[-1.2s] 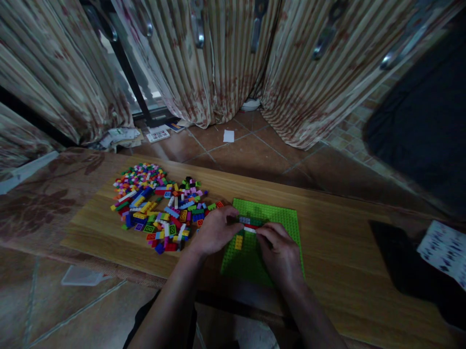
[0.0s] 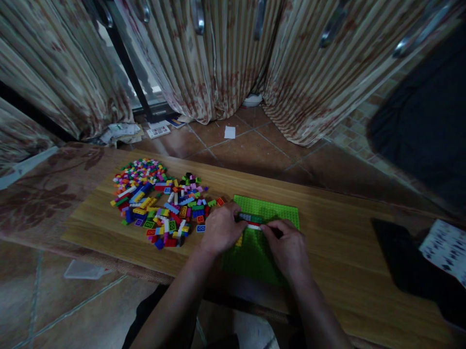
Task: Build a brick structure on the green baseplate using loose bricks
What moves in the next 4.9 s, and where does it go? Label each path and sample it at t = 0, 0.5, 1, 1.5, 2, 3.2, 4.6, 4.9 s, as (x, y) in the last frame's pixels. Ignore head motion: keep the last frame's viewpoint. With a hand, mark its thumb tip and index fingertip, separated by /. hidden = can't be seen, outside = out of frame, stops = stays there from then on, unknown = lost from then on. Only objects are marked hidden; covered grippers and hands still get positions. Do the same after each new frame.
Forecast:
left hand: (244, 222)/(242, 216) (243, 223)/(242, 215) (244, 218)/(243, 214) (203, 184)/(211, 189) (115, 192)/(119, 191) (107, 190)/(114, 191) (208, 222)/(206, 233) (204, 224)/(202, 233)
right hand: (264, 224)/(265, 230) (262, 223)/(263, 233) (273, 217)/(273, 224) (282, 209)/(280, 216) (198, 242)/(194, 236) (195, 226)/(194, 216) (207, 228)/(206, 215) (203, 229)/(202, 222)

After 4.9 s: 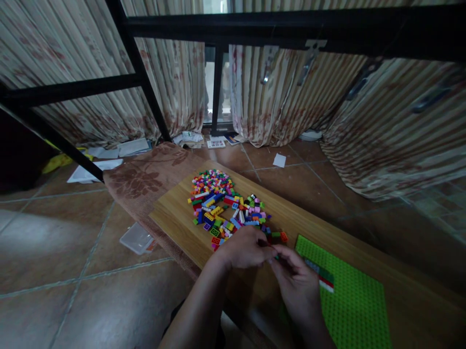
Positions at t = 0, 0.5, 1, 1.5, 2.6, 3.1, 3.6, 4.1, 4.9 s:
dark blue brick: hidden hidden hidden (261, 239) (261, 243) (275, 245) (358, 289) (341, 296) (315, 288)
small yellow brick: hidden (278, 258) (262, 249) (261, 269) stops
left hand: (277, 254)/(270, 262) (289, 254)/(277, 259) (249, 218)/(247, 219) (233, 216)/(239, 214) (238, 209)/(242, 209) (242, 206)/(244, 206) (294, 234)/(295, 233) (311, 252)/(312, 248) (308, 263)/(311, 261)
right hand: (273, 258)/(271, 250) (281, 258)/(277, 251) (267, 253)/(261, 248) (274, 243)/(267, 235) (267, 248)/(260, 244) (278, 251)/(275, 245) (366, 299)/(363, 290) (348, 307)/(340, 295) (322, 302)/(319, 286)

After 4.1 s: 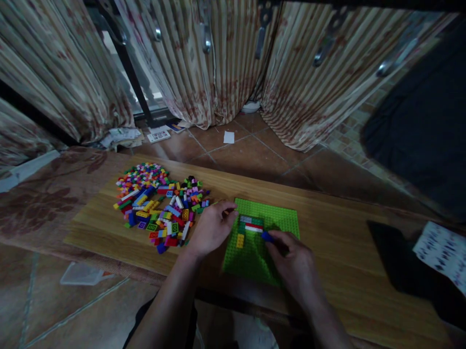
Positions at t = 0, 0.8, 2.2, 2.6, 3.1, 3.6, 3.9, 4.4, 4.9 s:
dark blue brick: (267, 236) (250, 238) stops
long light blue brick: (197, 243) (197, 243) (197, 243) (197, 243) (197, 243) (197, 243) (197, 243) (192, 245) (230, 233)
left hand: (236, 212)/(241, 208) (238, 221)/(243, 219) (241, 231)/(243, 221) (241, 231)/(242, 217) (240, 224)/(243, 220) (187, 187)/(190, 189) (158, 190)/(159, 191) (153, 192)/(153, 191) (223, 213)/(226, 211)
right hand: (270, 242)/(266, 235) (254, 246)/(252, 236) (250, 240)/(245, 237) (249, 240)/(244, 236) (264, 231)/(262, 228) (248, 238)/(244, 234) (214, 241)/(210, 234) (198, 250)/(194, 241) (237, 240)/(229, 233)

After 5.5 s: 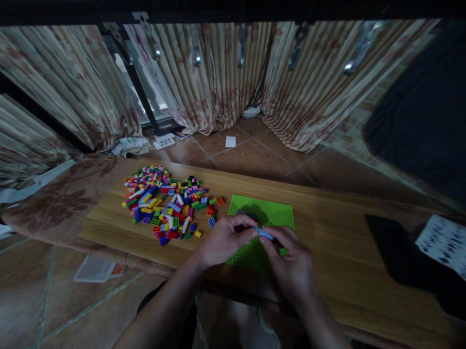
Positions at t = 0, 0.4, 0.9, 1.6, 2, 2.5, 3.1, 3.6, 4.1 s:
long light blue brick: (265, 234) (267, 234) (269, 234) (271, 235) (260, 232) (257, 231) (257, 235) stops
left hand: (259, 234)/(259, 232) (271, 234)/(267, 235) (242, 205)/(241, 208) (238, 217)/(238, 219) (234, 219)/(235, 217) stops
right hand: (264, 239)/(259, 231) (267, 241)/(262, 236) (272, 240)/(266, 235) (275, 240)/(270, 234) (264, 235)/(263, 227) (256, 236)/(257, 229) (265, 229)/(263, 227) (257, 232)/(257, 231) (257, 230)/(257, 232)

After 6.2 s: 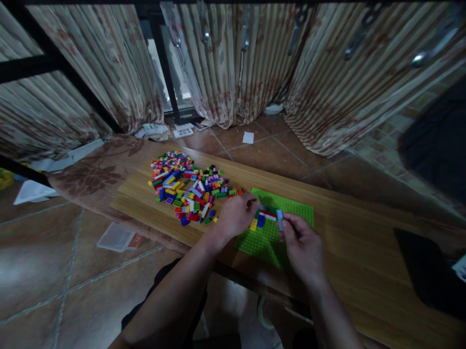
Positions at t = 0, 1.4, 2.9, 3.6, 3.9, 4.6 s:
long light blue brick: (280, 220) hidden hidden hidden hidden (218, 206)
small red brick: hidden hidden (194, 219) (227, 205) (234, 204) (275, 218)
small grey brick: hidden hidden hidden (222, 204) (229, 210) (265, 226)
left hand: (259, 205)/(258, 210) (230, 195)/(232, 201) (184, 193)/(188, 192) (215, 194)/(222, 199) (235, 206)/(237, 206) (271, 220)/(275, 222)
right hand: (281, 221)/(278, 216) (260, 224)/(260, 219) (194, 222)/(194, 217) (222, 208)/(225, 204) (230, 209)/(232, 205) (275, 222)/(275, 219)

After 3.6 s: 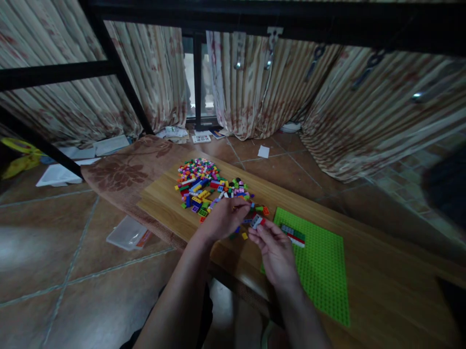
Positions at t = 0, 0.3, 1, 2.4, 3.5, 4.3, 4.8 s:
small red brick: (262, 223) (270, 224) (316, 246) (298, 246) (298, 244) stops
small grey brick: (256, 221) (265, 229) (305, 254) hidden hidden hidden hidden
left hand: (250, 210)/(255, 215) (273, 227)/(272, 227) (313, 249)/(316, 251) (292, 224)/(295, 227) (292, 225)/(293, 227) (292, 226)/(294, 228) (289, 229)/(292, 231)
right hand: (258, 226)/(258, 222) (267, 229)/(266, 224) (317, 251)/(314, 247) (301, 249)/(298, 245) (302, 247)/(301, 252) (301, 243)/(294, 244) (299, 241)/(295, 244)

